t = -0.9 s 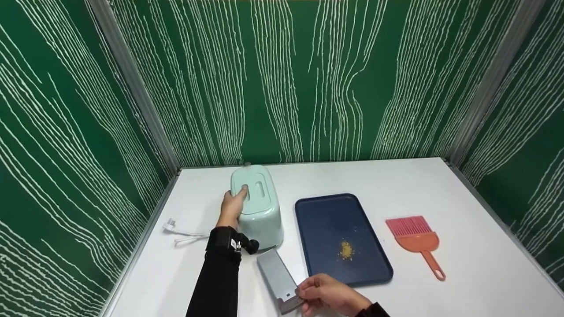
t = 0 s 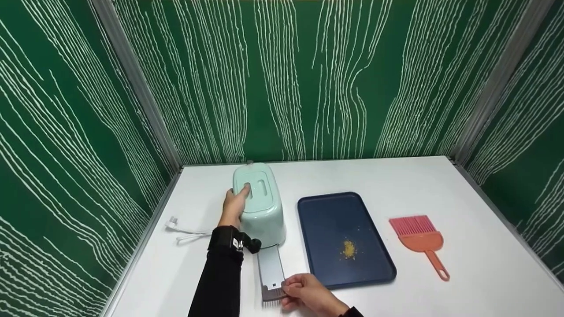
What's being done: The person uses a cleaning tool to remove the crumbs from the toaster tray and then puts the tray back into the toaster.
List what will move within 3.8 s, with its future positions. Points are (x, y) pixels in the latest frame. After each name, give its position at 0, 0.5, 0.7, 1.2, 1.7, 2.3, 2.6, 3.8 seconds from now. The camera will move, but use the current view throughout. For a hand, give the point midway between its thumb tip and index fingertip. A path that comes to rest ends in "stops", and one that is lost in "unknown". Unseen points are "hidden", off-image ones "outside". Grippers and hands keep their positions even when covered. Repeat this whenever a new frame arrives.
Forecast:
gray toaster crumb tray: (271, 274) (270, 267) (269, 266) (268, 263) (268, 260) (267, 255) stops
right hand: (293, 286) (291, 280) (291, 277) (288, 271) (289, 264) (288, 255) (288, 252) (287, 247)

